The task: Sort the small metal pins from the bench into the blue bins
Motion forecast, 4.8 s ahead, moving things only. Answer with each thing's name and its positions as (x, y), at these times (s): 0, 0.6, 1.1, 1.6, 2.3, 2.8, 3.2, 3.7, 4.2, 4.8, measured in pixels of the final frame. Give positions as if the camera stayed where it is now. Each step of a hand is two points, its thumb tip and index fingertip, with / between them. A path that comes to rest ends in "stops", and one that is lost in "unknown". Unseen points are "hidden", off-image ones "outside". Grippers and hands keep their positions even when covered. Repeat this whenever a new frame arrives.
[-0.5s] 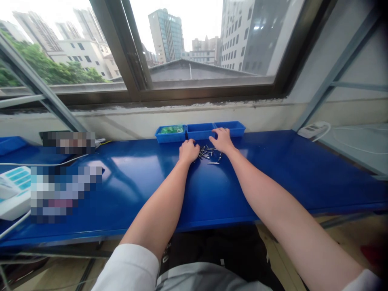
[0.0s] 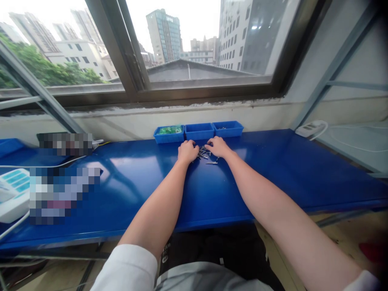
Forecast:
small metal pin: hidden hidden (204, 148) (202, 143) (204, 140) hidden hidden hidden hidden hidden
left hand: (197, 146)/(195, 144) (198, 147)/(196, 145) (198, 146)/(196, 144) (202, 145)/(204, 144) (202, 143)/(203, 145) (197, 143)/(197, 140) (198, 144)/(198, 141) (200, 145)/(199, 141) (201, 146)/(199, 143) (200, 147)/(200, 145)
right hand: (205, 145)/(207, 145) (206, 148)/(207, 148) (205, 148)/(206, 149) (204, 142)/(204, 146) (204, 137)/(205, 141) (209, 138)/(209, 130) (207, 139)/(209, 129) (204, 139)/(208, 129) (207, 140)/(208, 135) (204, 150)/(203, 150)

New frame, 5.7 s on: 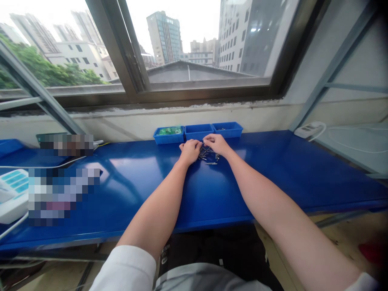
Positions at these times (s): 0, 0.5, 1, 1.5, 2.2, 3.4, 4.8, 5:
small metal pin: (204, 141) (209, 134) hidden hidden hidden hidden hidden hidden
left hand: (200, 143)/(202, 146) (198, 141)/(196, 138) (199, 143)/(195, 138) (201, 146)/(198, 142) (202, 149)/(203, 150) (204, 148)/(205, 145) (202, 146)/(198, 141) (202, 146)/(198, 141)
right hand: (204, 141)/(204, 144) (209, 138)/(207, 134) (209, 141)/(210, 129) (208, 142)/(208, 136) (205, 147)/(205, 149) (206, 145)/(204, 144) (212, 139)/(213, 129) (207, 142)/(209, 130)

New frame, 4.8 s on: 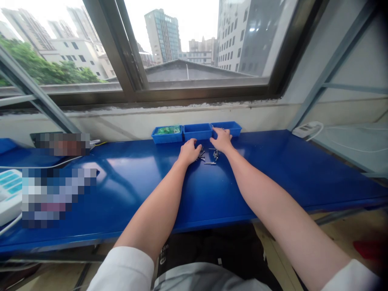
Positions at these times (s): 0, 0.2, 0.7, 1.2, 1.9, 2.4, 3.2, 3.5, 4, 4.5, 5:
small metal pin: hidden hidden hidden (203, 149) (202, 141) (202, 140) hidden hidden hidden hidden hidden
right hand: (211, 138)/(212, 129) (206, 142)/(208, 129) (203, 147)/(203, 144) (203, 151)/(203, 153) (201, 141)/(203, 139) (202, 136)/(203, 140) (208, 143)/(209, 127) (206, 144)/(207, 128) (204, 147)/(201, 144) (198, 152)/(197, 152) (201, 143)/(200, 144)

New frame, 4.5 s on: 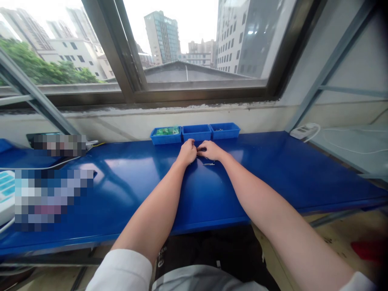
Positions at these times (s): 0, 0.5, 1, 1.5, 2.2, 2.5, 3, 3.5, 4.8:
small metal pin: hidden hidden hidden hidden hidden hidden hidden (199, 151) (200, 140)
left hand: (192, 145)/(195, 140) (196, 145)/(199, 143) (200, 145)/(202, 144) (198, 143)/(199, 144) (191, 144)/(192, 142) (194, 146)/(195, 145) (195, 146)/(198, 148) (196, 147)/(199, 148) (201, 142)/(200, 142)
right hand: (197, 153)/(196, 153) (200, 144)/(199, 145) (199, 142)/(203, 143) (201, 140)/(201, 141) (207, 142)/(208, 130) (208, 143)/(207, 131) (200, 153)/(199, 152) (201, 152)/(201, 152) (200, 141)/(201, 139)

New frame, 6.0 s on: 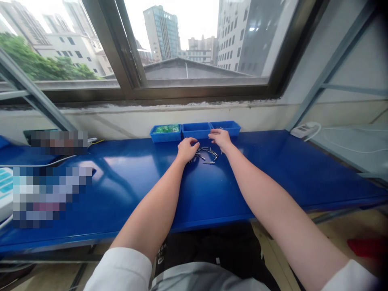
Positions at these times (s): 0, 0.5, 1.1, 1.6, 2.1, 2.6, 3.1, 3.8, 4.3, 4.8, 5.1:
small metal pin: hidden hidden (212, 145) (206, 135) hidden hidden hidden hidden hidden hidden hidden
left hand: (198, 144)/(198, 142) (189, 143)/(193, 140) (192, 143)/(195, 142) (193, 143)/(196, 142) (193, 144)/(196, 142) (193, 143)/(195, 142) (203, 146)/(201, 144) (207, 169)/(202, 145) (218, 161)/(211, 145) (213, 151)/(204, 142) (210, 151)/(204, 144)
right hand: (208, 135)/(209, 131) (216, 137)/(212, 134) (212, 143)/(212, 142) (206, 134)/(208, 136) (207, 132)/(205, 125) (214, 131)/(216, 135) (205, 146)/(205, 147) (207, 135)/(206, 141) (209, 126)/(203, 133) (210, 129)/(211, 135) (203, 131)/(203, 133)

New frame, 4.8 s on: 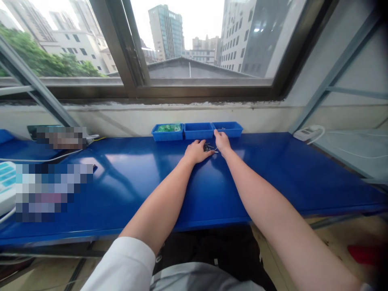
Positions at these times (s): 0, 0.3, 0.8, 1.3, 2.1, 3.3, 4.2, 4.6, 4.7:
left hand: (215, 152)/(206, 141) (211, 151)/(205, 144) (213, 157)/(205, 145) (212, 156)/(207, 146) (204, 143)/(205, 144) (201, 143)/(198, 137) (202, 145)/(200, 141) stops
right hand: (212, 129)/(213, 135) (205, 131)/(205, 133) (205, 144)/(208, 143) (206, 143)/(206, 145) (203, 137)/(206, 139) (204, 141)/(207, 130) (213, 158)/(214, 155) (209, 146)/(207, 145) (208, 143)/(205, 142)

